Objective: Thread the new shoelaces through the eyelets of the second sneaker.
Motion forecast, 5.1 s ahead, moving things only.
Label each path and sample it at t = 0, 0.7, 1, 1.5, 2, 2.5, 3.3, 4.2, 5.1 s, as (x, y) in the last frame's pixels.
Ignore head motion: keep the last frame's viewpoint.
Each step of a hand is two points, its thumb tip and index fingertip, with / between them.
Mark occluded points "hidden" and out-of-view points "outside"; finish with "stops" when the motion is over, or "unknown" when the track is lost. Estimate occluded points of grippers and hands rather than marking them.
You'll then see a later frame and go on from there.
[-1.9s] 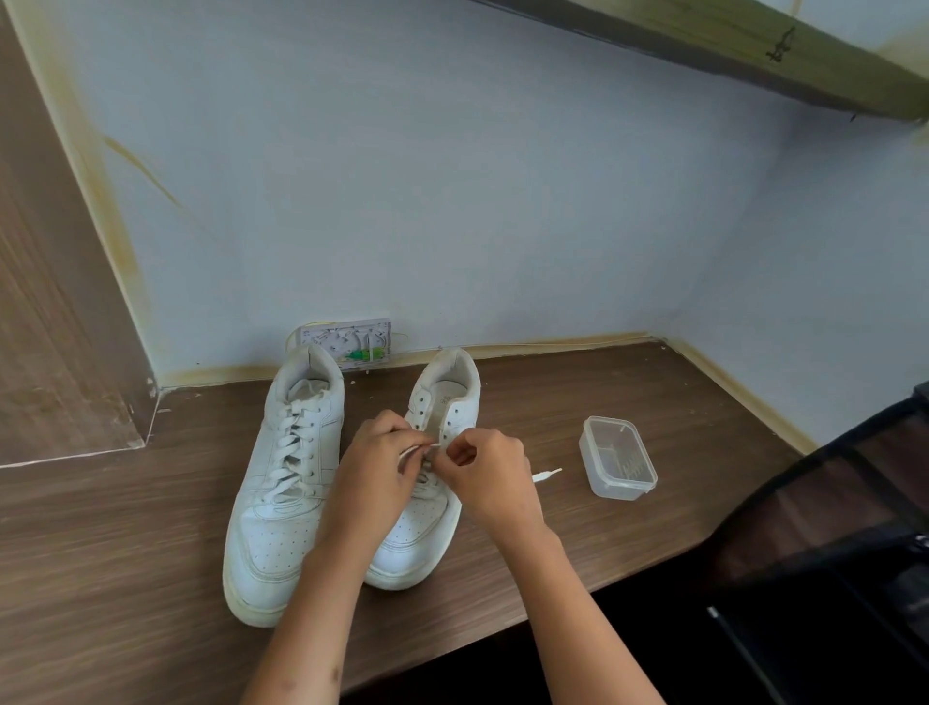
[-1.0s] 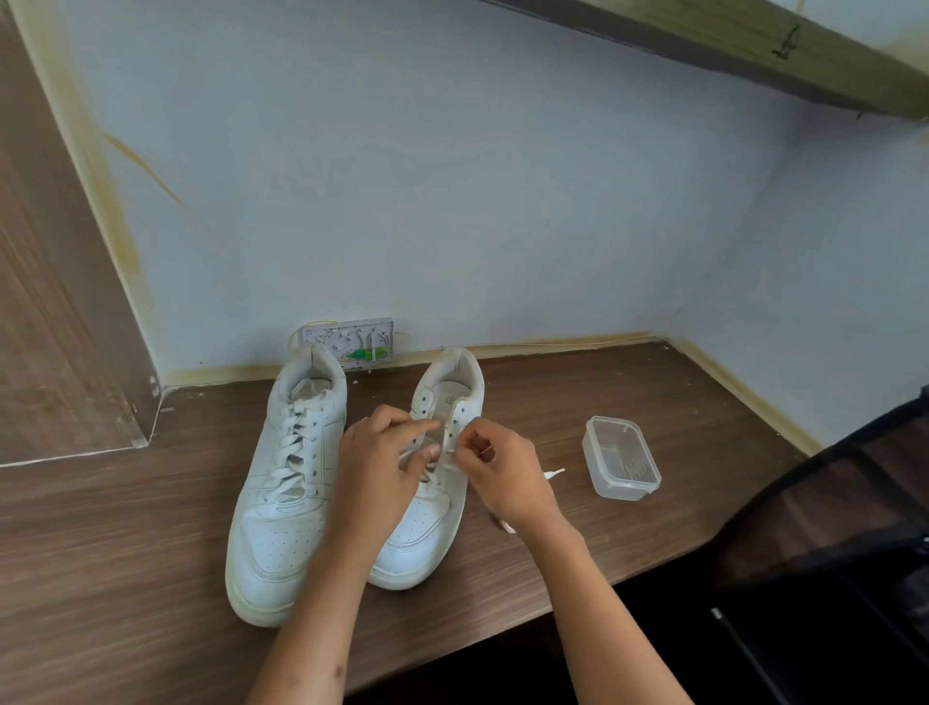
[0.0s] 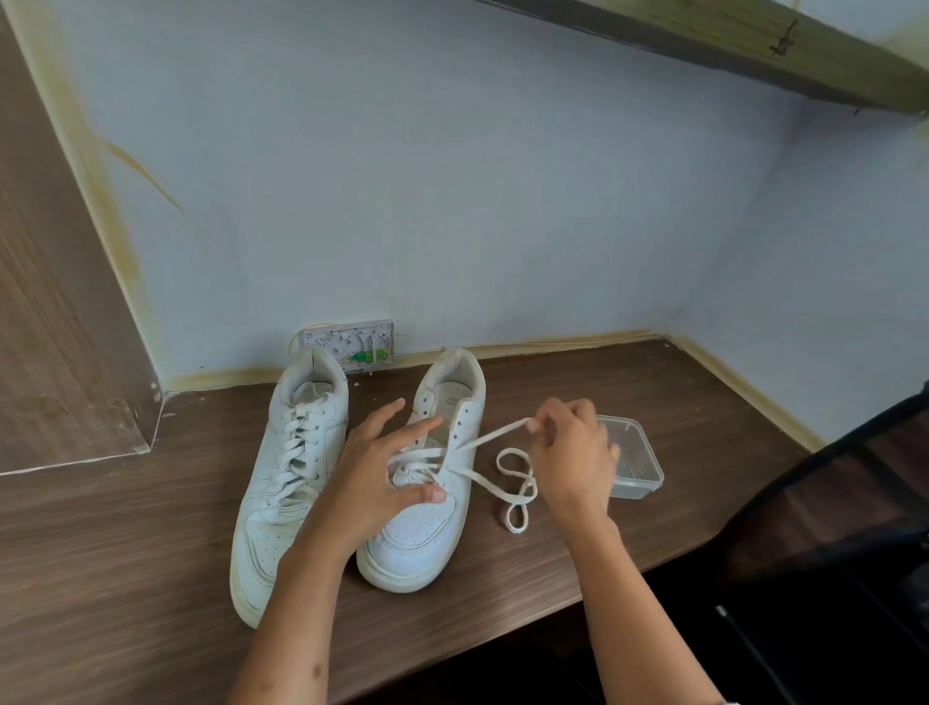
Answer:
white shoelace: (479, 462) (479, 462) (483, 461) (478, 461) (475, 467) (484, 462) (474, 457) (465, 463) (442, 446)
left hand: (450, 497)/(443, 414) (448, 495)/(435, 404) (448, 495)/(436, 403) (447, 498)/(437, 403) (444, 499)/(434, 405) (448, 498)/(437, 405) (434, 443)/(436, 436) (433, 431)/(446, 445) (425, 435)/(435, 442)
right hand: (538, 419)/(536, 428) (525, 420)/(523, 419) (515, 423)/(527, 406) (514, 415)/(516, 416) (474, 446)/(483, 428) (542, 413)/(540, 422) (463, 456)/(465, 462) (450, 430)/(447, 406) (431, 441)/(425, 431)

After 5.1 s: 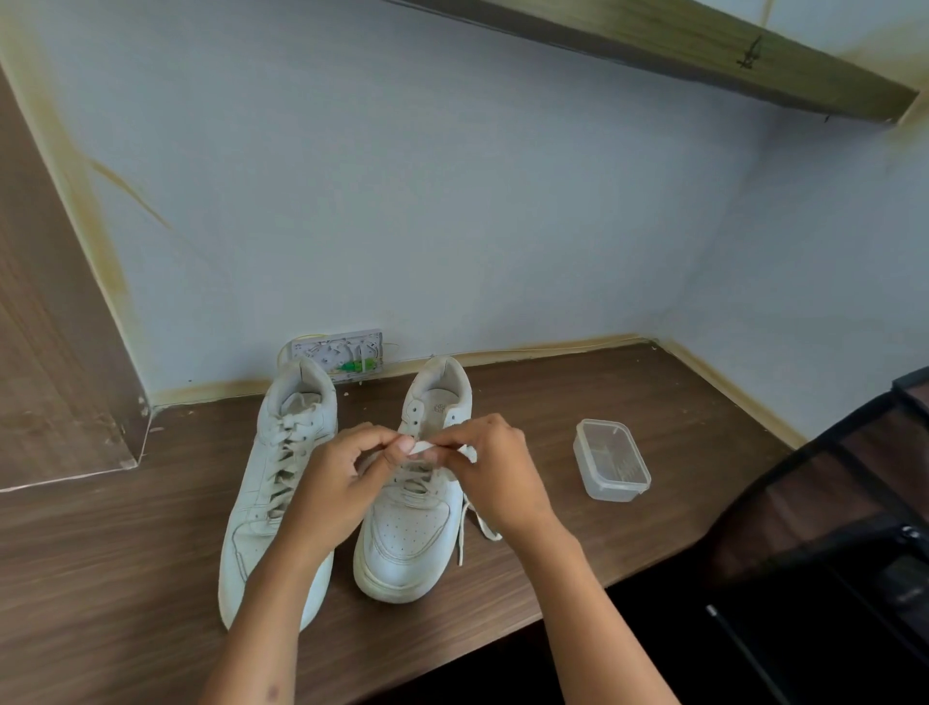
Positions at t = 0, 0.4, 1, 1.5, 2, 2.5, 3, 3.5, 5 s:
white sneaker, partly laced: (418, 484) (418, 484) (418, 484) (420, 484) (426, 481) (426, 482) (426, 479) (423, 457) (427, 456)
white shoelace: (428, 454) (450, 442) (426, 453) (433, 462) (437, 466) (445, 460) (438, 462) (453, 456) (450, 459)
left hand: (411, 444)/(422, 450) (364, 432)/(388, 411) (415, 443)/(424, 402) (385, 470)/(432, 431) (410, 476)/(425, 440) (410, 475)/(426, 426) (385, 443)/(390, 445) (418, 450)/(404, 447) (435, 452)/(422, 468)
right hand: (418, 449)/(412, 439) (494, 421)/(487, 437) (426, 445)/(417, 438) (443, 449)/(435, 450) (431, 449)/(424, 447) (426, 447)/(424, 435) (412, 507)/(471, 472) (440, 502)/(474, 453) (445, 502)/(474, 448)

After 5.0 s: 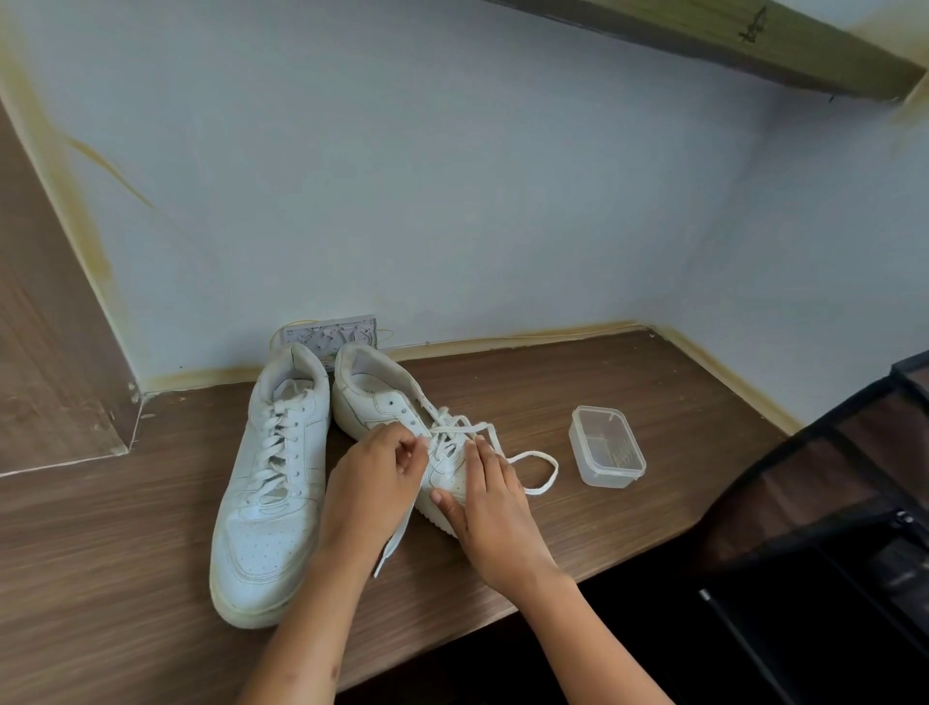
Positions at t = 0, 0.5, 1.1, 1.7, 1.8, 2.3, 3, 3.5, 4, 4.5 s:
white sneaker, partly laced: (421, 442) (417, 441) (421, 440) (418, 441) (418, 441) (416, 440) (412, 440) (413, 458) stops
white shoelace: (444, 445) (430, 449) (440, 443) (440, 444) (441, 443) (427, 451) (422, 453) (407, 449) (411, 459) (456, 436)
left hand: (429, 438)/(416, 454) (413, 530)/(389, 534) (420, 441)/(409, 465) (427, 460)/(406, 475) (428, 435)/(410, 466) (401, 521)/(383, 543) (395, 484)/(383, 514) (385, 435)/(387, 439) (388, 424)/(394, 410) (444, 429)/(477, 440)
right hand: (438, 488)/(469, 434) (438, 488)/(468, 436) (436, 487)/(468, 437) (438, 485)/(469, 436) (439, 486)/(468, 436) (437, 485)/(468, 438) (436, 483)/(465, 439) (425, 463)/(456, 467) (435, 446)/(437, 464) (485, 380)/(468, 374)

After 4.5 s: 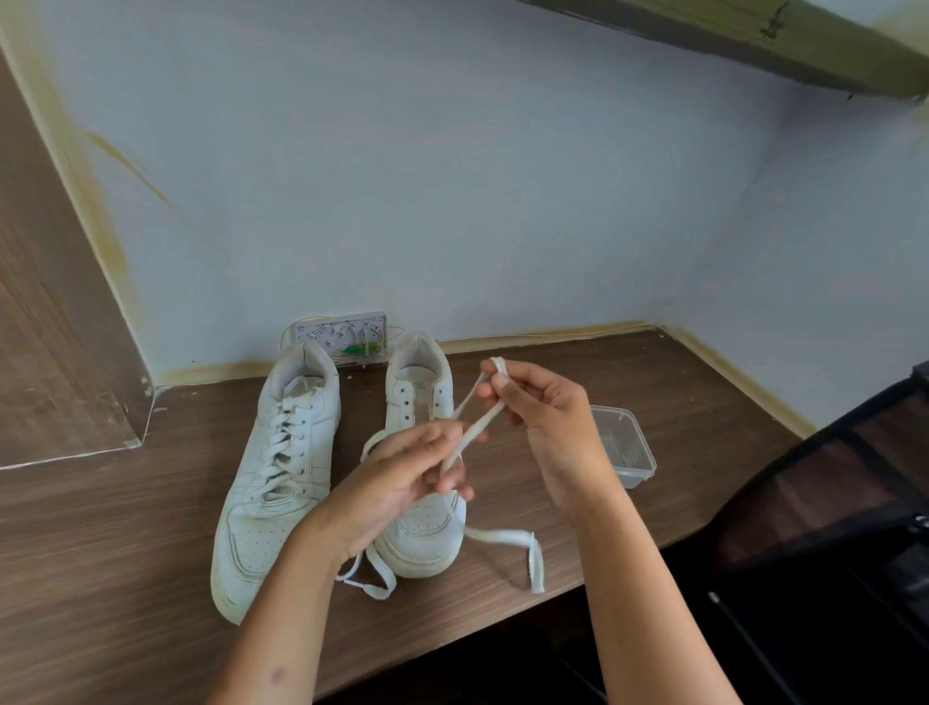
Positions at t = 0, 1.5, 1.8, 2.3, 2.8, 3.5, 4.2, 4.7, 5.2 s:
white shoelace: (467, 433) (412, 443) (425, 443) (424, 442) (413, 444) (423, 445) (443, 438) stops
left hand: (456, 426)/(489, 437) (411, 427)/(414, 384) (387, 424)/(410, 393) (384, 440)/(404, 383) (391, 441)/(400, 392) (400, 430)/(390, 430) (412, 425)/(400, 425) (418, 432)/(411, 444) (411, 434)/(396, 432)
right hand: (497, 378)/(480, 371) (406, 450)/(395, 426) (443, 423)/(435, 429) (434, 421)/(424, 417) (406, 416)/(407, 414) (394, 478)/(465, 447) (418, 483)/(471, 426) (422, 486)/(472, 422) (423, 490)/(473, 423)

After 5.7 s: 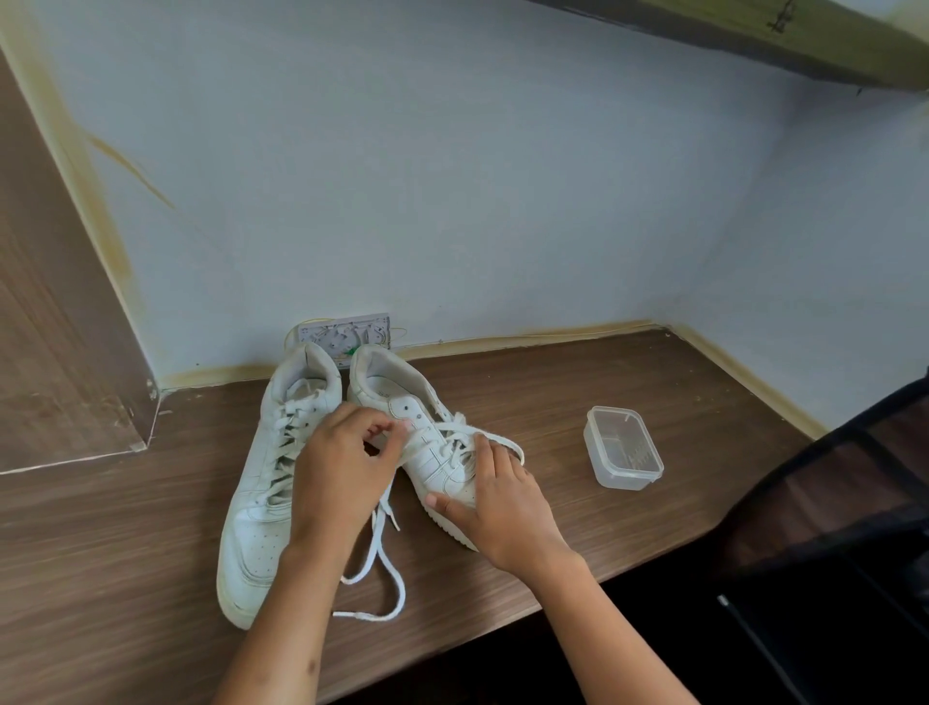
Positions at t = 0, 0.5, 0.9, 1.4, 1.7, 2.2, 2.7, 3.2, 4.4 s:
white sneaker, partly laced: (431, 443) (430, 446) (431, 444) (428, 445) (428, 445) (430, 444) (430, 445) (427, 443) (437, 462)
white shoelace: (441, 440) (420, 440) (450, 441) (427, 444) (450, 437) (436, 437) (413, 442) (390, 458) (455, 480)
left hand: (407, 426)/(396, 434) (334, 418)/(330, 427) (426, 441)/(420, 438) (386, 405)/(372, 386) (407, 427)/(404, 428) (412, 436)/(401, 418) (361, 416)/(375, 413) (362, 432)/(380, 441) (412, 428)/(423, 406)
right hand: (431, 495)/(478, 427) (430, 493)/(478, 426) (427, 495)/(476, 428) (429, 491)/(477, 427) (429, 495)/(478, 428) (430, 493)/(477, 426) (428, 491)/(479, 427) (404, 512)/(397, 482) (490, 426)/(485, 426)

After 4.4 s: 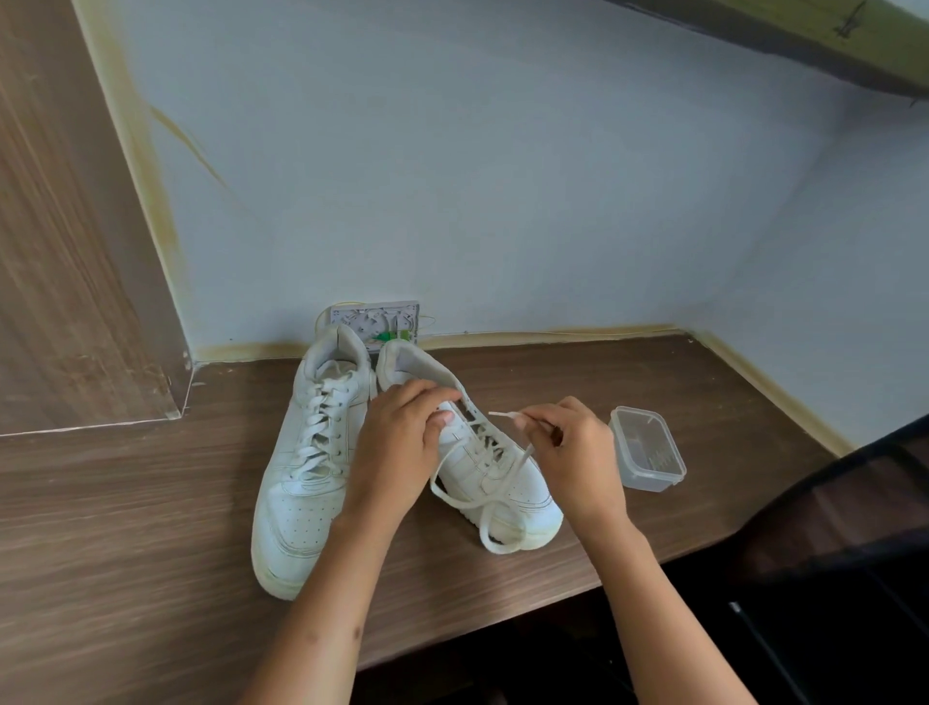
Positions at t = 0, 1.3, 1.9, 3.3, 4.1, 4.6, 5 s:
white sneaker, partly laced: (467, 449) (487, 468) (479, 466) (445, 479) (448, 488) stops
white shoelace: (483, 468) (505, 496) (495, 494) (452, 457) (445, 470) (467, 456) (451, 467)
left hand: (443, 414)/(455, 393) (493, 422)/(498, 417) (498, 406)/(492, 410) (417, 436)/(474, 395) (432, 435)/(460, 398) (440, 450)/(454, 407) (429, 452)/(443, 429)
right hand: (520, 418)/(515, 418) (510, 436)/(508, 438) (498, 425)/(516, 426) (470, 444)/(481, 449) (474, 466)/(485, 444) (546, 443)/(553, 447) (491, 451)/(500, 457)

